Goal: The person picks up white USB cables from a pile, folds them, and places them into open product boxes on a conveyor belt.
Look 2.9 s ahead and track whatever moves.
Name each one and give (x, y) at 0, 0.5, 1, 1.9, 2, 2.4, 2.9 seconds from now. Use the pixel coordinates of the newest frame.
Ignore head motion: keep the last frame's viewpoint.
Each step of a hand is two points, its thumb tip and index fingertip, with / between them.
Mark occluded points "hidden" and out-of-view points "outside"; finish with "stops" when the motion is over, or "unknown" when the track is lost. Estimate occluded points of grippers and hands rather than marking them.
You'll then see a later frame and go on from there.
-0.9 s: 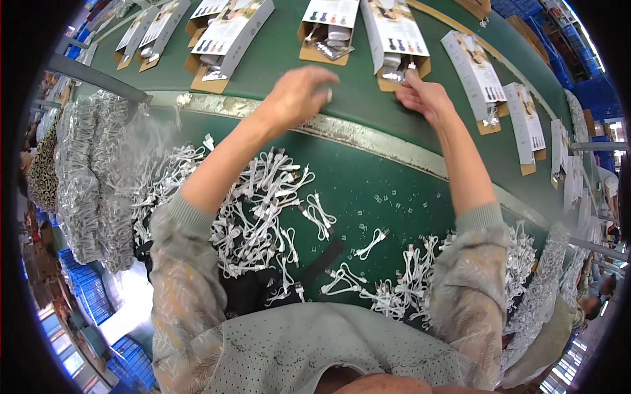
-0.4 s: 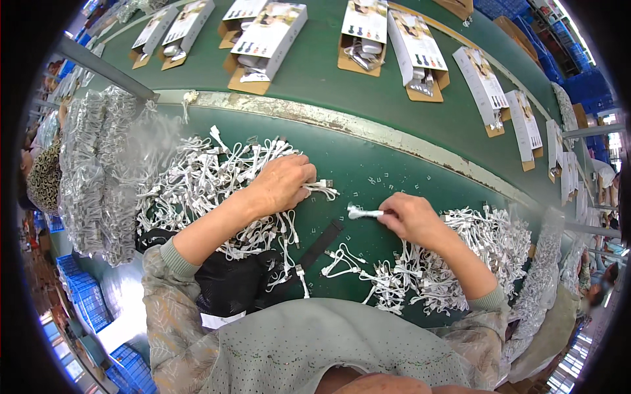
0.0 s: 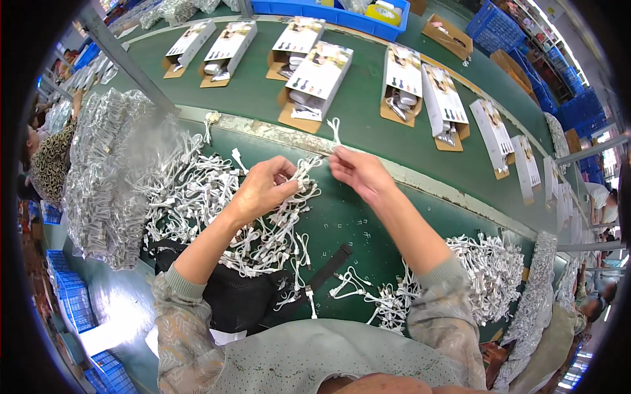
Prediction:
folded white USB cable: (336, 134) (342, 111) (348, 88) hidden hidden hidden hidden
folded white USB cable: (305, 168) (283, 156) (270, 116) (349, 93) stops
folded white USB cable: hidden hidden hidden hidden hidden (319, 196) (330, 178)
folded white USB cable: hidden hidden hidden hidden hidden (295, 175) (283, 161)
left hand: (295, 184)/(292, 178) (283, 169)/(280, 159) (264, 126)/(263, 125) (300, 134)/(301, 129) (296, 164)/(298, 155) (286, 177)/(284, 164) (271, 152)/(270, 153)
right hand: (340, 146)/(334, 153) (307, 146)/(304, 156) (353, 97)/(356, 92) (411, 104)/(411, 103) (413, 112)/(414, 111) (335, 200)/(337, 196) (328, 192)/(338, 186)

